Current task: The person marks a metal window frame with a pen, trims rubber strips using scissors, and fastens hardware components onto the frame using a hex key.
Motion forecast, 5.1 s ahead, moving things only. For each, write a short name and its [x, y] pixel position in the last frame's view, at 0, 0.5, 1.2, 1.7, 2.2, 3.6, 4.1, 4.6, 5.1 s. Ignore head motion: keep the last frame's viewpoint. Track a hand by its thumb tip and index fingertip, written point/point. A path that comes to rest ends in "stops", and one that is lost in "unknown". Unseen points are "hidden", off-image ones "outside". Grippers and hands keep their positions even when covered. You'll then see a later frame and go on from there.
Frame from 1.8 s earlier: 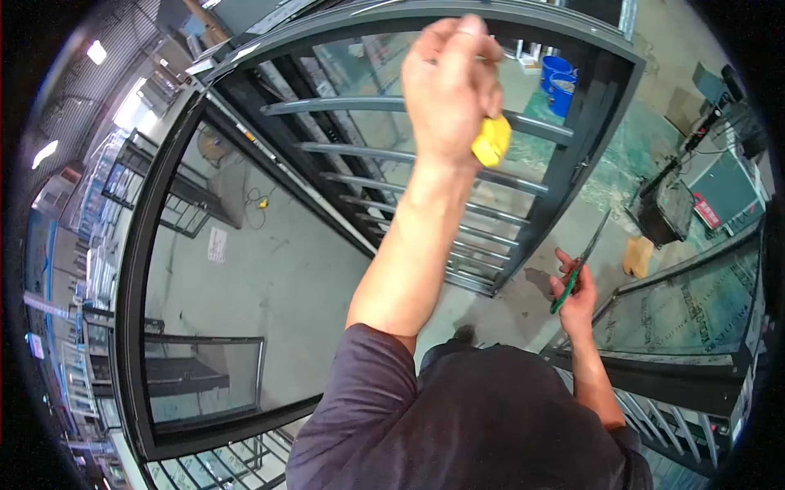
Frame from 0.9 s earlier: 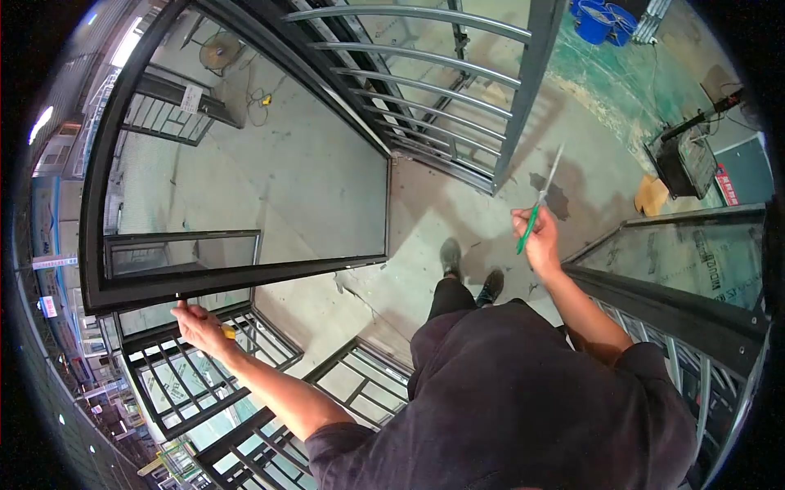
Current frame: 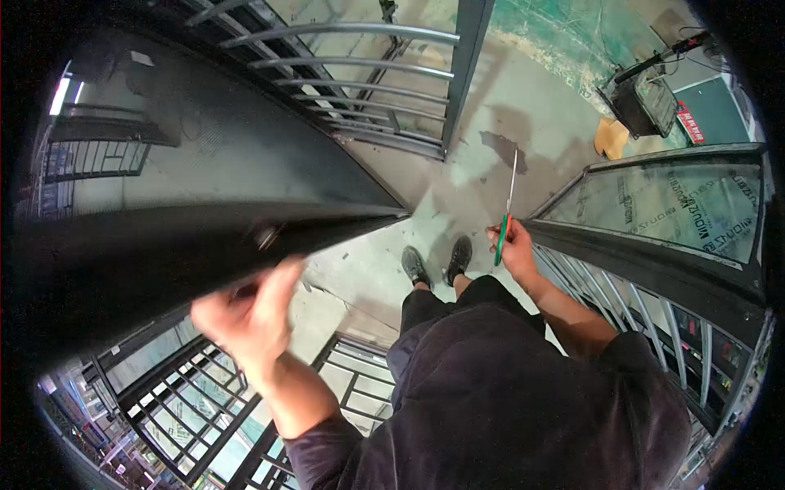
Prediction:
scissors with red and green handles: [507, 217] [527, 189] [518, 78] [526, 106] [531, 103] [492, 158] [481, 161] [466, 165] [466, 165]
yellow T-handle hex key: [275, 293] [435, 86] [409, 179] [438, 179] [431, 174] hidden hidden [420, 176] [424, 177]
black-framed mesh screen sash: [221, 153] outside outside [375, 53] [374, 59] [392, 93] [397, 116] [389, 114] [375, 85]
left hand: [292, 259]/[256, 236] outside [416, 145]/[421, 159] [426, 157]/[431, 159] [413, 149]/[422, 156] [433, 161]/[424, 150] [439, 154]/[431, 156] [448, 159]/[435, 156] [449, 157]/[446, 151]
right hand: [491, 230]/[494, 225] [506, 198]/[516, 194] [460, 76]/[489, 71] [492, 80]/[511, 62] [499, 70]/[509, 60] [490, 159]/[495, 159] [457, 125]/[462, 100] [460, 111]/[458, 100] [438, 122]/[469, 92]

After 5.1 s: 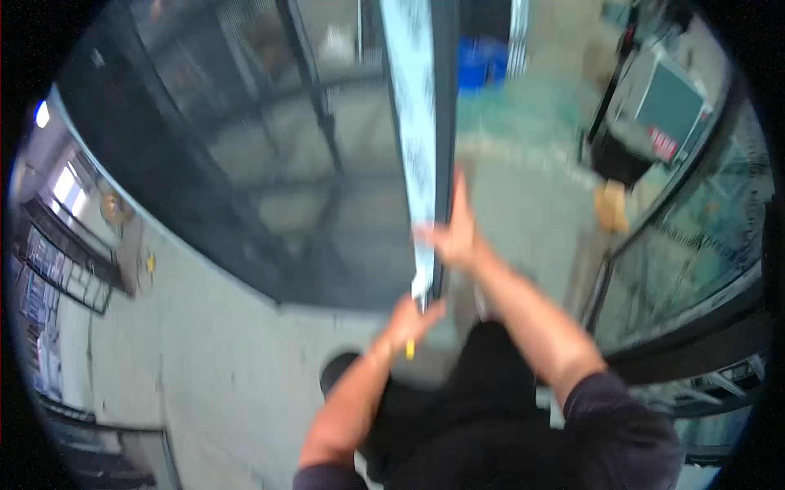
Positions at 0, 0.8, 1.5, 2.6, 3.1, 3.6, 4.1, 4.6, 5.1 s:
yellow T-handle hex key: [410, 349] [402, 343] hidden [419, 353] [416, 352] [404, 350] [338, 217] hidden hidden
black-framed mesh screen sash: [276, 171] [223, 48] [222, 56] [282, 200] [287, 200] [222, 45] stops
left hand: [445, 304]/[437, 296] [441, 314]/[433, 316] [419, 316]/[401, 306] [443, 315]/[436, 311] [429, 316]/[425, 317] [380, 303]/[390, 307] [311, 223]/[318, 203] unknown
right hand: [410, 232]/[453, 158] [407, 208]/[454, 136] [406, 212]/[451, 135] [411, 200]/[436, 150] [411, 206]/[443, 148] [408, 365]/[400, 347] [374, 257]/[374, 216] unknown

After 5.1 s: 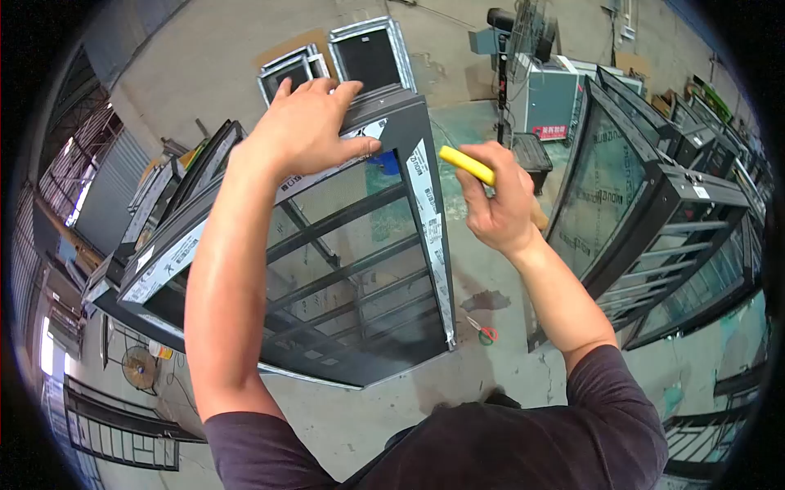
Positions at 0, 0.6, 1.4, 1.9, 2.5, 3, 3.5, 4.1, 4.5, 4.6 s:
yellow T-handle hex key: [467, 165] [422, 163] [472, 226] [477, 293] [495, 336] hidden hidden hidden [498, 363] [494, 371]
black-framed mesh screen sash: [329, 269] [329, 269] [329, 269] [329, 269] [329, 269] [329, 269] [353, 350] [295, 395] [293, 466] [298, 475]
left hand: [369, 141]/[351, 86] [374, 146]/[356, 98] [383, 144]/[375, 89] [391, 129]/[370, 93] [334, 81]/[308, 102] unknown
right hand: [457, 172]/[468, 150] [410, 169]/[412, 144] [467, 231]/[470, 219] [476, 297]/[478, 295] [494, 336]/[494, 339] unknown

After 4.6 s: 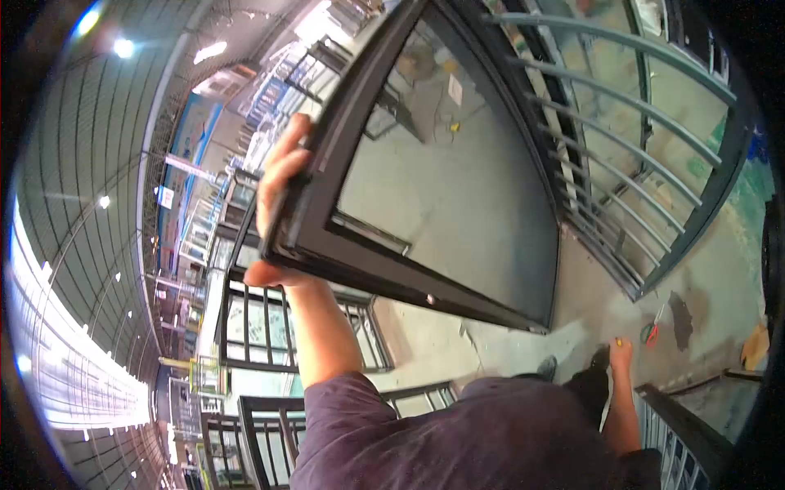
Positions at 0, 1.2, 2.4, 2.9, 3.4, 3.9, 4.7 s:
yellow T-handle hex key: [619, 343] [600, 323] [609, 324] [595, 333] [597, 321] [604, 310] [597, 331]
black-framed mesh screen sash: [448, 190] [432, 185] [447, 200] [434, 206] [437, 195] [429, 207] [451, 198]
left hand: [245, 299]/[302, 150] [303, 255]/[292, 236] [301, 259]/[284, 256] [277, 257]/[240, 239] [280, 258]/[243, 231] [283, 259]/[239, 228] [274, 245]/[247, 219]
right hand: [612, 338]/[615, 340] [593, 327]/[598, 327] [599, 333]/[606, 328] [587, 342]/[592, 337] [590, 330]/[596, 327] [597, 315]/[603, 314] [589, 336]/[594, 335]

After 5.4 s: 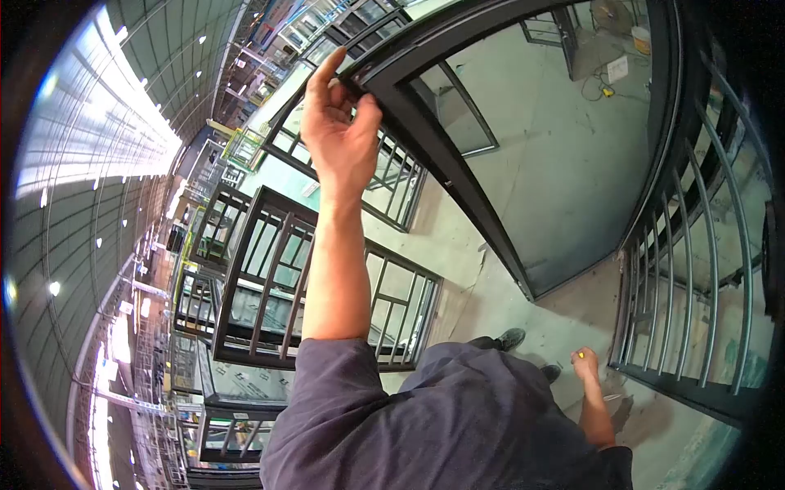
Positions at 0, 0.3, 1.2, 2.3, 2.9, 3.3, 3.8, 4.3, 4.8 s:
scissors with red and green handles: [606, 399] [606, 399] [606, 399] [606, 399] [606, 399] [593, 407] [586, 407] [556, 390] [539, 345]
yellow T-handle hex key: [580, 355] [582, 356] hidden hidden [585, 401] [588, 409] [579, 410] [552, 396] [541, 353]
black-framed mesh screen sash: [546, 147] [537, 154] [657, 397] stops
left hand: [369, 97]/[343, 54] [377, 103]/[359, 71] [326, 203]/[320, 191] [453, 231]/[460, 228] [463, 287]/[463, 285] [452, 288]/[449, 286] [450, 271]/[446, 272] [440, 286]/[436, 286] [480, 191]/[478, 196]
right hand: [572, 353]/[576, 358] [572, 354]/[576, 358] [501, 316]/[508, 317] [567, 339]/[573, 338] [583, 399]/[586, 402] [588, 404]/[592, 410] [579, 404]/[583, 410] [547, 390]/[545, 394] [532, 356]/[536, 362]

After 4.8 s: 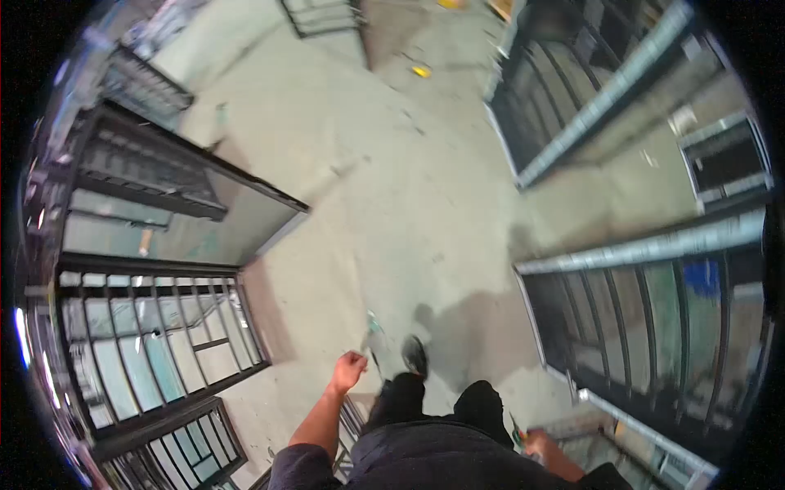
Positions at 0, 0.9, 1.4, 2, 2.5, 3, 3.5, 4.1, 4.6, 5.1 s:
scissors with red and green handles: [518, 435] [388, 54] [307, 25] [258, 15] [248, 23] [203, 25] [180, 33] [172, 50] [154, 77] [138, 101]
yellow T-handle hex key: [524, 439] [395, 52] [312, 23] [263, 13] [251, 21] [206, 23] [183, 31] [173, 49] [155, 76] [147, 86]
right hand: [520, 448]/[525, 446] [391, 57]/[395, 56] [333, 50]/[340, 50] [262, 14]/[263, 14] [250, 21]/[253, 21] [206, 23]/[207, 23] [183, 31]/[183, 31] [174, 48]/[174, 49] [155, 74]/[156, 75] [148, 85]/[147, 87]

